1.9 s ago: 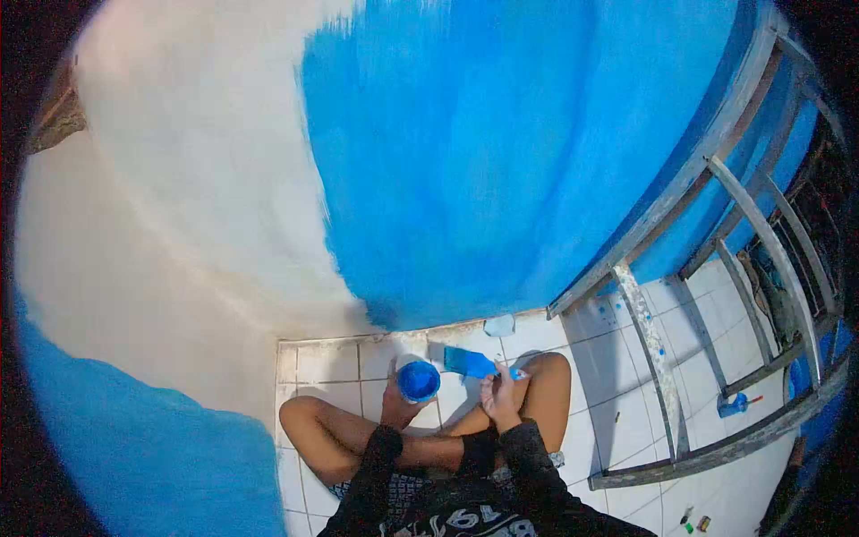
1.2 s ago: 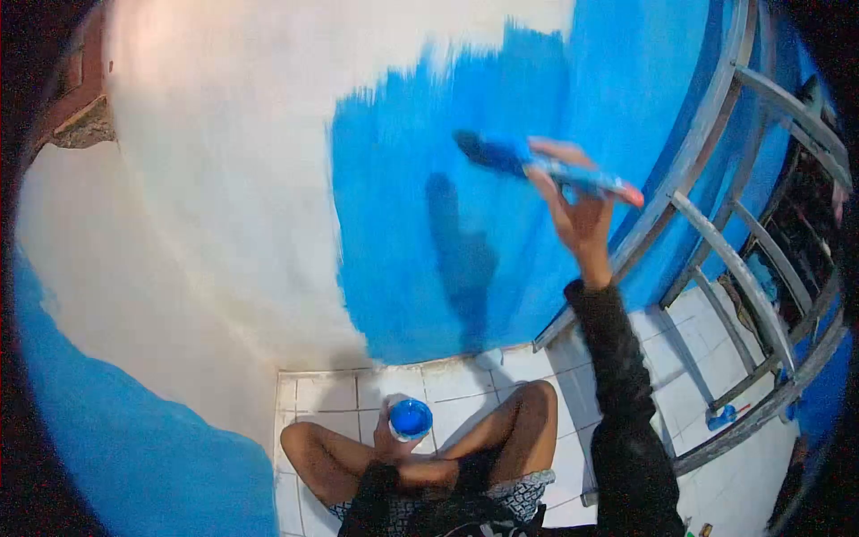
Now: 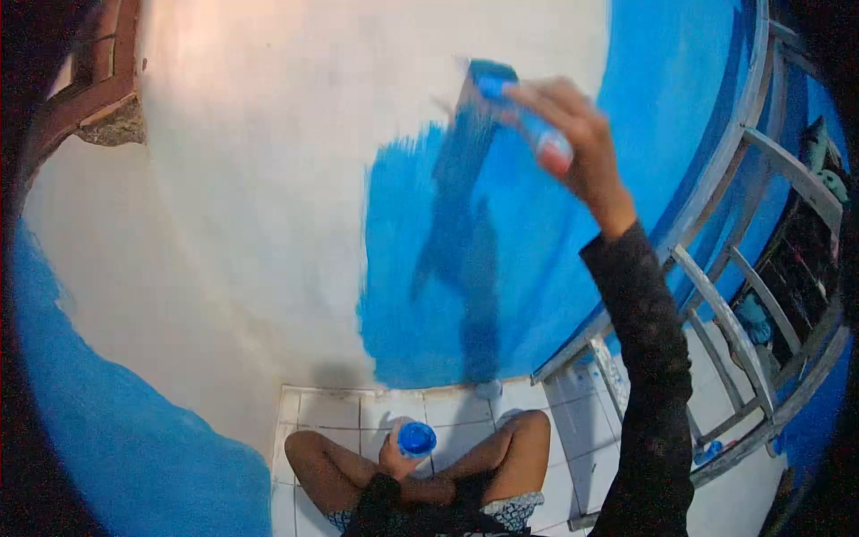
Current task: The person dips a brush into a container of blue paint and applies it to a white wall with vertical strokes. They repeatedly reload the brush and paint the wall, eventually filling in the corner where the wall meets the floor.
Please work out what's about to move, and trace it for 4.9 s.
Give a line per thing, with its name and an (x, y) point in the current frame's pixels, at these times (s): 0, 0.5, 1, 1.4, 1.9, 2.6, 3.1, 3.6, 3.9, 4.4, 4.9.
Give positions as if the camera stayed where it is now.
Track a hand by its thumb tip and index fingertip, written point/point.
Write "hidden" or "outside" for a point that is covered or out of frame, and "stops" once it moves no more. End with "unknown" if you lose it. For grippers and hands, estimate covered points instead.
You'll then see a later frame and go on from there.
blue paintbrush with red-tipped handle: (514, 109) (486, 220) (475, 272) (482, 328) (493, 234) (496, 290) (469, 354) (523, 220) (497, 261) (486, 325) (480, 333)
small cup of blue paint: (416, 440) (418, 440) (426, 413) (419, 410) (418, 431) stops
left hand: (428, 455)/(400, 421) (428, 455)/(403, 423) (439, 428)/(411, 393) (432, 426)/(405, 390) (428, 448)/(405, 414) (377, 298)/(367, 273) (376, 284)/(338, 240) (390, 315)/(340, 243) (388, 313)/(339, 242) (388, 362)/(384, 348) (400, 399)/(404, 397)
right hand: (520, 128)/(510, 98) (482, 230)/(480, 207) (482, 283)/(475, 255) (481, 331)/(481, 311) (485, 243)/(493, 222) (487, 297)/(492, 278) (470, 363)/(471, 343) (514, 234)/(510, 216) (492, 273)/(497, 245) (483, 337)/(483, 308) (474, 334)/(480, 314)

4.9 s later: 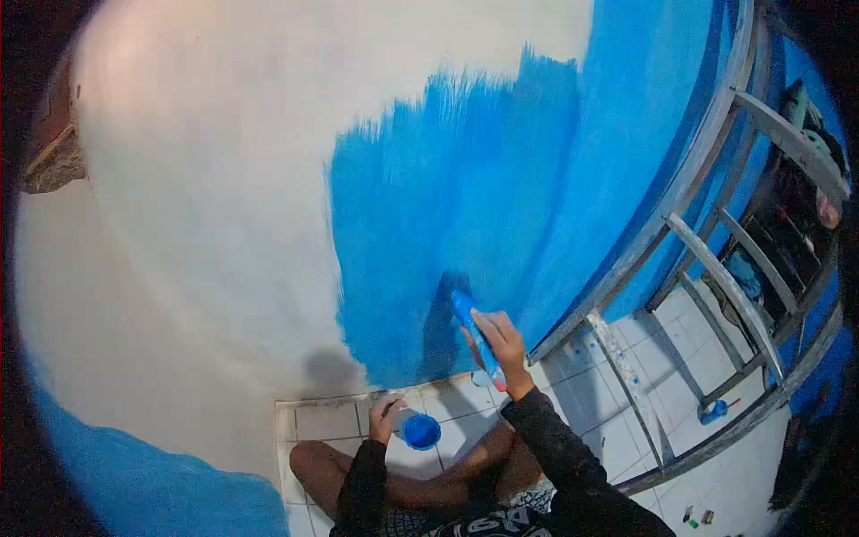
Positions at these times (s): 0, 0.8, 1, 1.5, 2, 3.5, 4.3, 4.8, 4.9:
blue paintbrush with red-tipped handle: (475, 330) (455, 334) (445, 372) (460, 335) (434, 387) (435, 366) (497, 329) (454, 394) (452, 403)
left hand: (397, 402)/(401, 399) (392, 405)/(395, 398) (395, 398)/(399, 392) (394, 398)/(401, 394) (383, 403)/(392, 399) (360, 395)/(364, 391) (368, 397)/(372, 399) stops
right hand: (468, 332)/(473, 310) (463, 342)/(456, 325) (454, 378)/(445, 362) (459, 343)/(453, 326) (442, 395)/(430, 378) (445, 375)/(434, 363) (495, 333)/(489, 317) (466, 401)/(453, 388) (458, 410)/(445, 394)

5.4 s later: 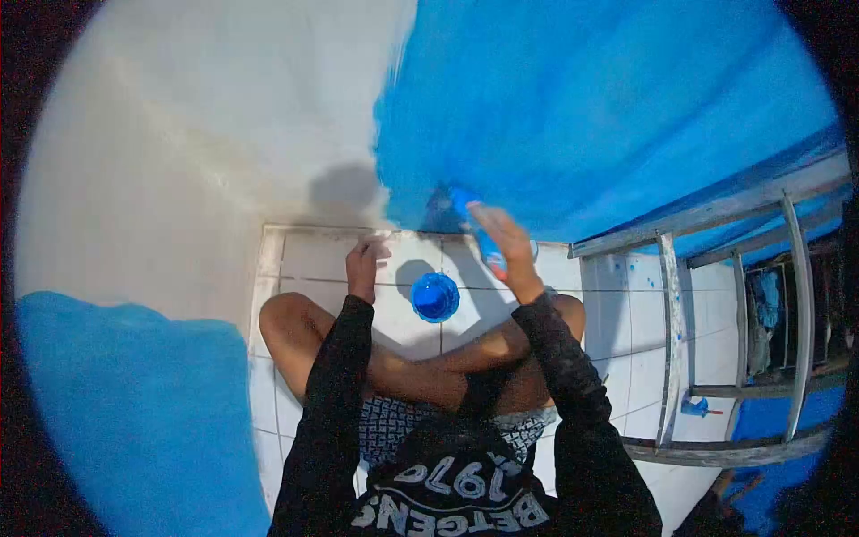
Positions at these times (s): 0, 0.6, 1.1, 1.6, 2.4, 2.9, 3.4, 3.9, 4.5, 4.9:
blue paintbrush with red-tipped handle: (476, 224) (454, 228) (460, 234) (532, 131) (602, 217) (515, 283) (510, 289) (472, 303) (479, 296) (499, 304)
left hand: (375, 243)/(382, 239) (380, 240)/(387, 236) (387, 246)/(394, 241) (393, 253)/(400, 249) (394, 259)/(397, 255) (435, 310)/(419, 259) (447, 323)/(419, 252) (443, 316)/(428, 257) stops
right hand: (472, 245)/(467, 212) (462, 245)/(449, 214) (473, 252)/(456, 218) (543, 155)/(527, 108) (601, 220)/(603, 217) (531, 286)/(525, 291) (531, 287)/(522, 287) (467, 305)/(473, 299) (474, 290)/(476, 292) (503, 299)/(504, 306)

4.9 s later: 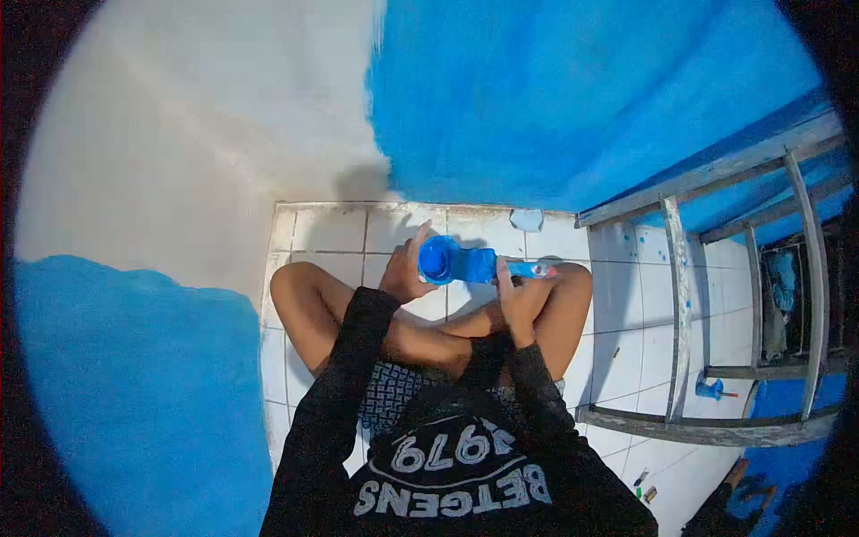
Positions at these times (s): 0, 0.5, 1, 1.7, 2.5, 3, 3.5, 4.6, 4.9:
blue paintbrush with red-tipped handle: (497, 267) (501, 252) (466, 289) (478, 295) (489, 271) stops
left hand: (441, 282)/(428, 222) (443, 281)/(425, 219) (443, 282)/(426, 223) (441, 283)/(424, 220) (438, 285)/(426, 221) (442, 290)/(438, 229) (445, 291)/(444, 233) (442, 288)/(435, 229) (442, 288)/(432, 225)
right hand: (500, 261)/(503, 270) (499, 253)/(505, 251) (490, 311)/(463, 291) (491, 316)/(476, 292) (490, 280)/(494, 266) (487, 274)/(492, 262) stops

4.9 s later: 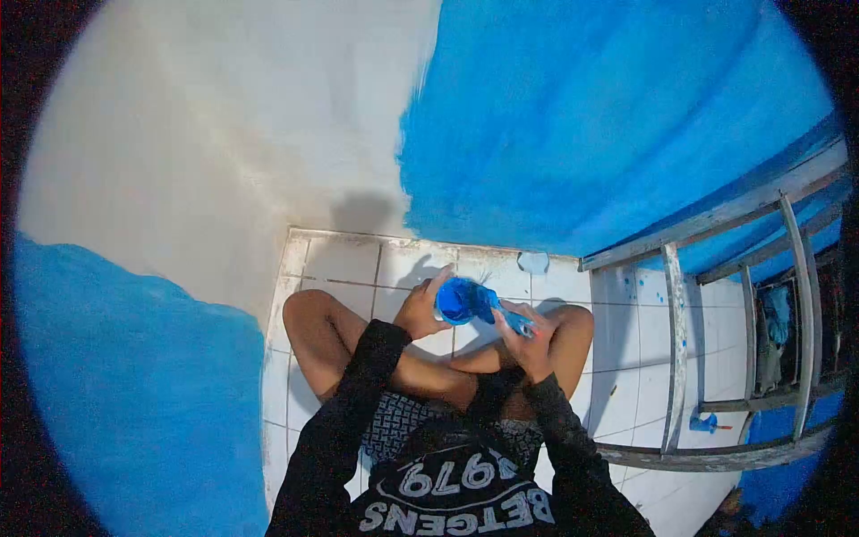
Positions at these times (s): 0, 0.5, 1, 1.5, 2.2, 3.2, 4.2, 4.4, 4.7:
blue paintbrush with red-tipped handle: (495, 311) (497, 313) (494, 309) (498, 307) (503, 302) (531, 206) (377, 218) (377, 203) (376, 211)
small cup of blue paint: (456, 301) (453, 297) (452, 297) (453, 295) (448, 292) (434, 292) (439, 296) stops
left hand: (452, 325)/(448, 264) (455, 320)/(441, 260) (454, 317)/(442, 260) (452, 318)/(440, 262) (452, 314)/(436, 258) (440, 314)/(421, 262) (437, 321)/(416, 263) stops
right hand: (496, 316)/(502, 307) (503, 316)/(509, 310) (498, 316)/(504, 309) (501, 312)/(505, 308) (514, 300)/(516, 307) (533, 200)/(533, 195) (397, 241)/(369, 209) (393, 228)/(365, 196) (396, 233)/(368, 208)

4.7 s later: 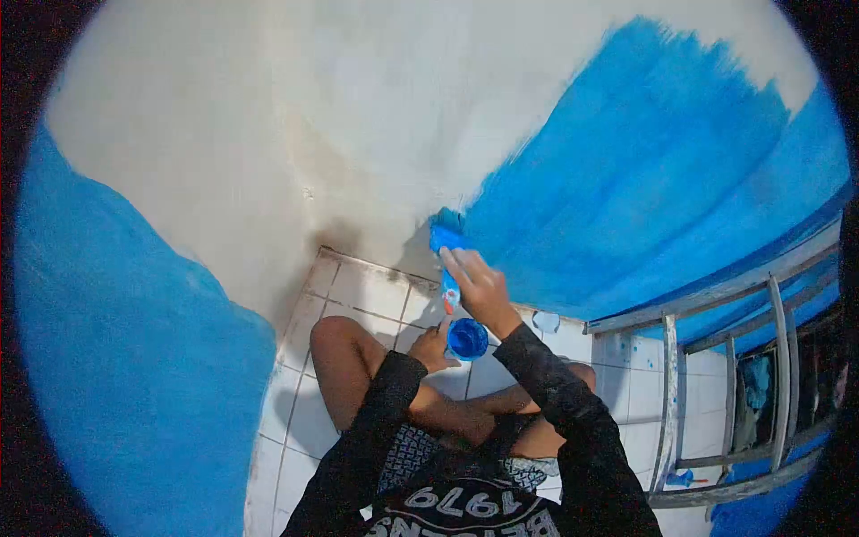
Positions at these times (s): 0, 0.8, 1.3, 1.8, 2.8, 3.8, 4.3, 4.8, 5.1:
blue paintbrush with red-tipped handle: (448, 255) (458, 256) (450, 263) (447, 276) (438, 286) (438, 263) (450, 259) (453, 255) (438, 282)
left hand: (459, 366)/(446, 313) (448, 366)/(436, 318) (452, 367)/(437, 317) (448, 367)/(433, 321) (435, 362)/(430, 327) (437, 361)/(431, 328) (447, 370)/(434, 322) (463, 369)/(448, 310) (468, 367)/(457, 311)
right hand: (460, 278)/(445, 251) (469, 275)/(458, 245) (466, 269)/(454, 247) (466, 282)/(450, 265) (447, 299)/(436, 279) (443, 270)/(437, 258) (455, 270)/(449, 254) (459, 270)/(451, 253) (450, 288)/(438, 274)

